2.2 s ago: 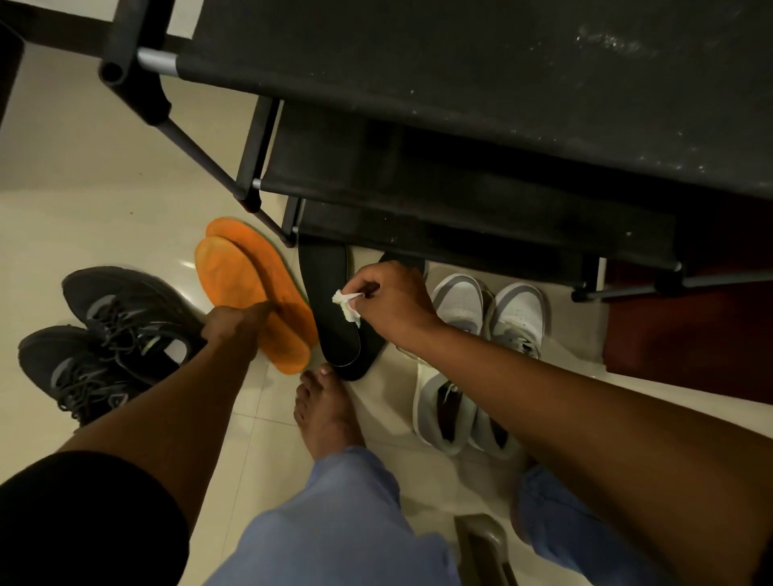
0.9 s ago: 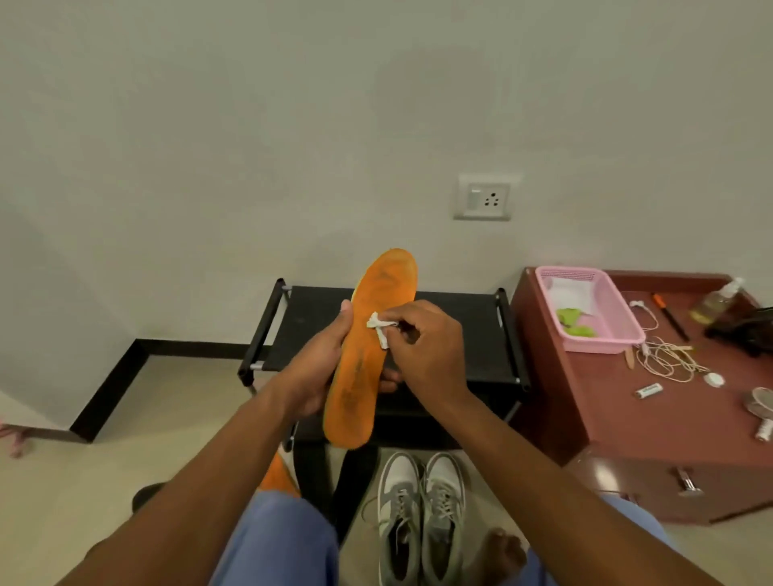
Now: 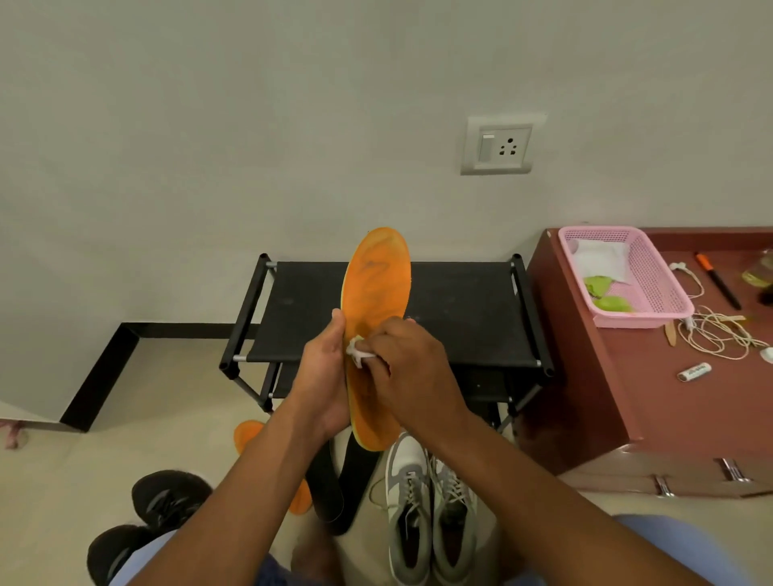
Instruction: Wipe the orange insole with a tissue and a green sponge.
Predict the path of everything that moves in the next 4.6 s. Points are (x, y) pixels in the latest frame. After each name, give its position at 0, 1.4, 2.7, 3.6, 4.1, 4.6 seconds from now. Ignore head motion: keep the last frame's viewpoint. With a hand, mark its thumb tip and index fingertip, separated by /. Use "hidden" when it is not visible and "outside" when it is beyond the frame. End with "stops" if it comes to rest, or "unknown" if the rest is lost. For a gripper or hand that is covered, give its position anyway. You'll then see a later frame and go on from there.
orange insole: (368, 329) (400, 355) (379, 322) (377, 334) (370, 341) (380, 345)
white tissue with green sponge: (358, 350) (421, 292) (362, 344) (427, 300) (384, 329) (403, 310)
left hand: (337, 313)/(389, 322) (376, 317)/(422, 335) (354, 308)/(398, 322) (347, 301)/(391, 309) (351, 304)/(386, 310) (362, 308)/(394, 313)
right hand: (364, 345)/(361, 350) (427, 294)/(427, 290) (369, 340)/(362, 333) (435, 295)/(429, 289) (385, 329)/(384, 321) (409, 308)/(411, 305)

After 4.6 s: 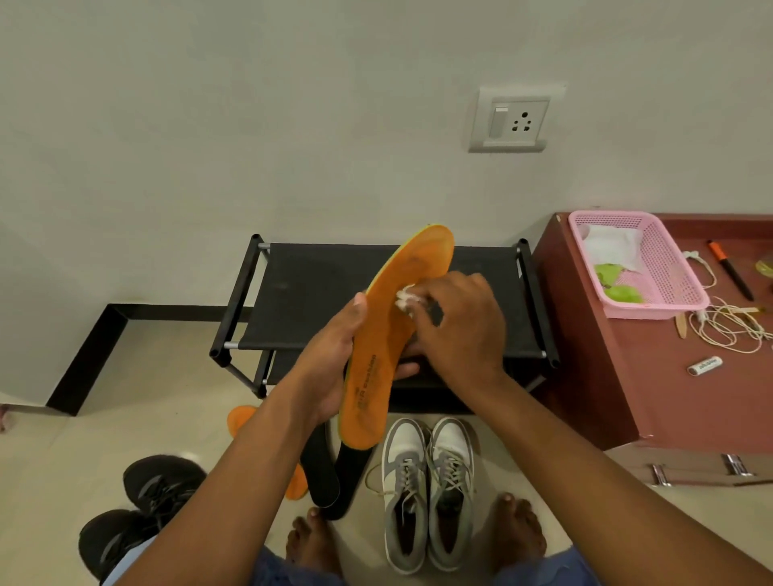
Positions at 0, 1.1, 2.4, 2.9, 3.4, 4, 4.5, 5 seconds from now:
orange insole: (382, 336) (373, 325) (307, 294) (303, 298) (302, 299) (298, 301) (334, 300) (381, 336)
white tissue with green sponge: (406, 298) (398, 313) (329, 385) (352, 357) (356, 357) (344, 363) (341, 359) (385, 312)
left hand: (362, 297)/(396, 302) (351, 289)/(384, 296) (260, 278)/(334, 282) (255, 282)/(333, 277) (255, 285)/(331, 279) (252, 287)/(325, 280) (293, 283)/(357, 288) (352, 289)/(411, 302)
right hand: (413, 296)/(414, 293) (401, 314)/(401, 305) (329, 380)/(328, 367) (350, 359)/(356, 346) (351, 359)/(359, 349) (341, 366)/(347, 357) (346, 354)/(345, 350) (389, 311)/(392, 307)

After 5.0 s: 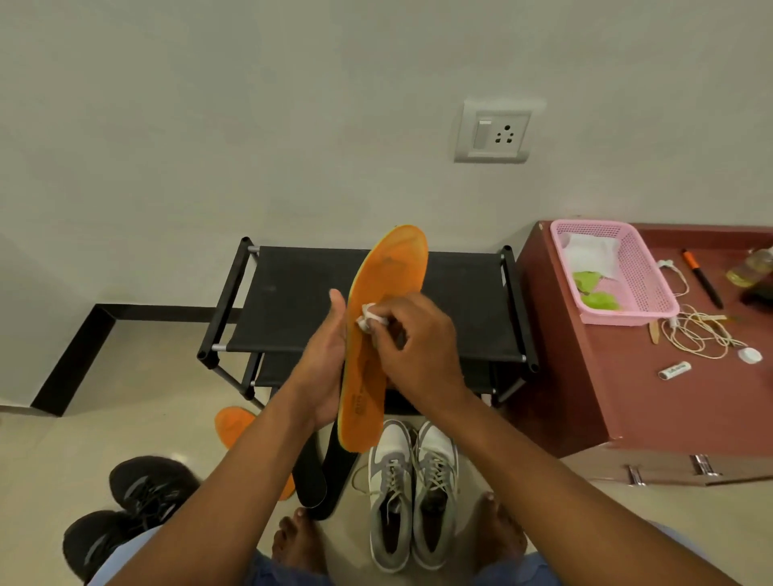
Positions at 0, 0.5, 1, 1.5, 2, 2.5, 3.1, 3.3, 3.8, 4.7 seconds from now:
orange insole: (365, 341) (387, 356) (380, 356) (379, 362) (388, 370) (389, 362) (387, 354) (383, 351) (386, 364) (386, 365)
white tissue with green sponge: (368, 318) (416, 290) (408, 293) (398, 302) (455, 274) (423, 299) (435, 309) (423, 320) (462, 278) (453, 279)
left hand: (337, 295)/(394, 308) (372, 313)/(407, 322) (369, 313)/(403, 318) (371, 315)/(403, 325) (389, 325)/(417, 331) (383, 310)/(414, 315) (378, 302)/(410, 312) (373, 301)/(406, 314) (385, 314)/(418, 331) (383, 312)/(414, 322)
right hand: (372, 317)/(376, 313) (420, 287)/(421, 288) (412, 289)/(413, 285) (405, 298)/(404, 290) (461, 270)/(464, 263) (429, 298)/(431, 287) (443, 312)/(439, 301) (430, 319)/(428, 312) (471, 276)/(470, 266) (461, 278)/(464, 271)

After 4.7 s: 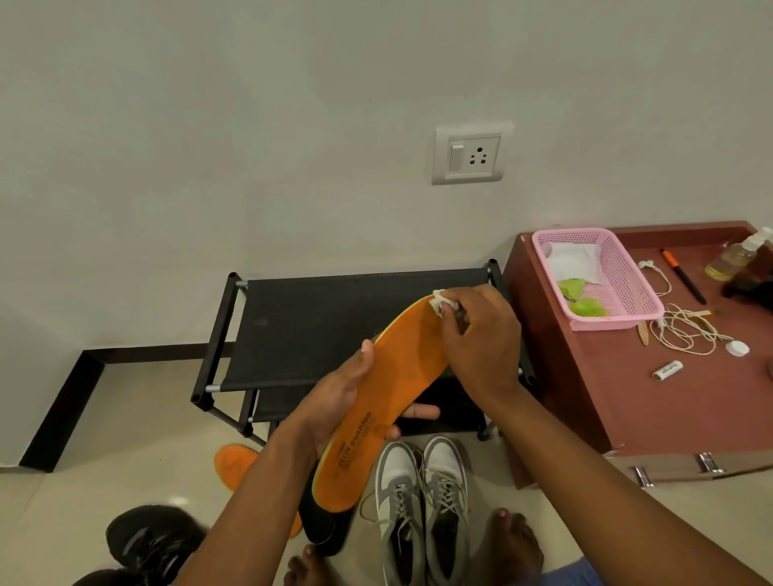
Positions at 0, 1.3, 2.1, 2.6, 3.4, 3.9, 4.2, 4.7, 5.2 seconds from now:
orange insole: (382, 395) (373, 390) (374, 401) (340, 359) (370, 388) (361, 393) (345, 376) (349, 381) (351, 385)
white tissue with green sponge: (441, 302) (397, 326) (432, 309) (345, 390) (385, 326) (405, 314) (370, 353) (378, 347) (373, 333)
left hand: (374, 343)/(406, 349) (360, 336)/(397, 348) (365, 344)/(396, 357) (307, 326)/(350, 334) (358, 335)/(390, 338) (356, 335)/(382, 337) (328, 326)/(359, 328) (333, 328)/(372, 342) (343, 331)/(369, 332)
right hand: (449, 300)/(451, 293) (404, 321)/(402, 313) (439, 307)/(442, 299) (341, 385)/(341, 375) (388, 319)/(389, 321) (408, 315)/(406, 304) (369, 348)/(366, 340) (394, 341)/(388, 338) (374, 337)/(378, 322)

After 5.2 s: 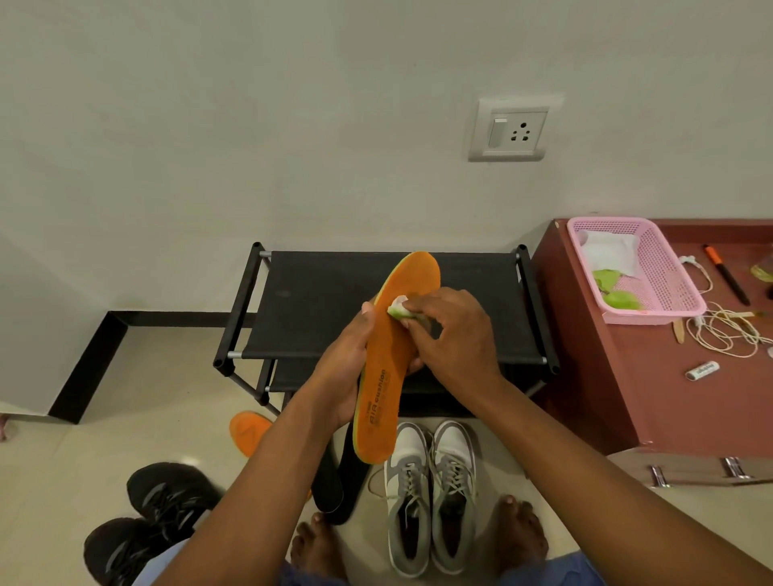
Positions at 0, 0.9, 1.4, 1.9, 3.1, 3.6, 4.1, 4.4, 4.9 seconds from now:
orange insole: (388, 356) (400, 371) (337, 327) (244, 426) (178, 450) (251, 446) stops
orange insole: (249, 433) (249, 433) (249, 433) (249, 433) (249, 433) (255, 442) (260, 439) (258, 439) (160, 440)
white tissue with green sponge: (401, 309) (446, 288) (342, 374) (337, 417) (290, 436) (285, 439) (287, 433) (290, 432) (283, 414)
left hand: (372, 305)/(397, 308) (392, 317)/(411, 314) (305, 289)/(340, 301) (259, 368)/(278, 365) (239, 466)/(210, 445) (310, 479)/(262, 477) (339, 530)/(315, 512) (332, 518)/(309, 505) (217, 447)/(228, 453)
right hand: (402, 314)/(406, 299) (453, 290)/(455, 286) (344, 381)/(343, 368) (343, 418)/(336, 408) (293, 439)/(284, 426) (285, 440)/(281, 429) (288, 436)/(285, 425) (291, 434)/(287, 423) (287, 416)/(281, 406)

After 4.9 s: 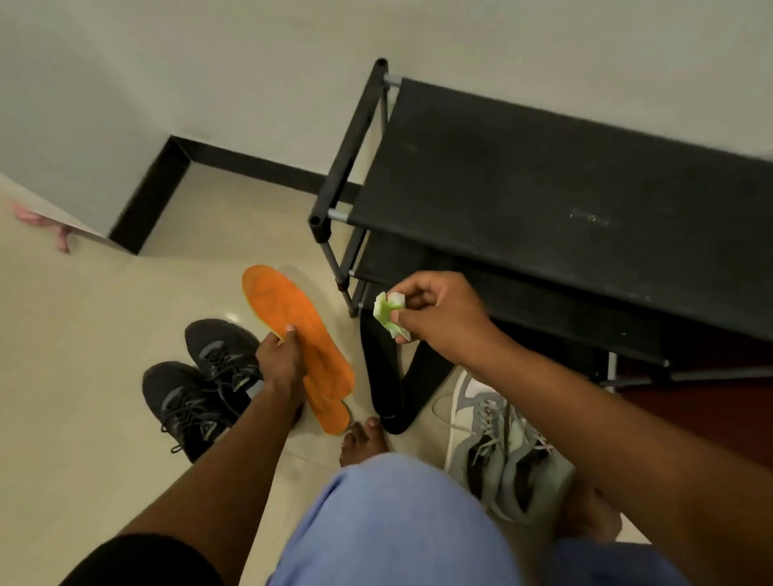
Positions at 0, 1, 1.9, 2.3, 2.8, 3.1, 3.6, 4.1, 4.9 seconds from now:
orange insole: (302, 330) hidden hidden outside hidden hidden hidden hidden hidden
white tissue with green sponge: (390, 313) outside (666, 228) outside (673, 215) (631, 236) (772, 164) (714, 179) (671, 200)
left hand: (288, 326)/(298, 334) outside (674, 162)/(720, 200) (761, 200)/outside (689, 159)/(759, 219) (618, 131)/(666, 193) (698, 171)/(721, 214) (676, 169)/(709, 216) (641, 127)/(689, 190)
right hand: (395, 317)/(389, 303) outside (679, 225)/(656, 224) outside (684, 218)/(675, 194) (647, 236)/(631, 217) outside (729, 181)/(734, 171) (684, 203)/(676, 191)

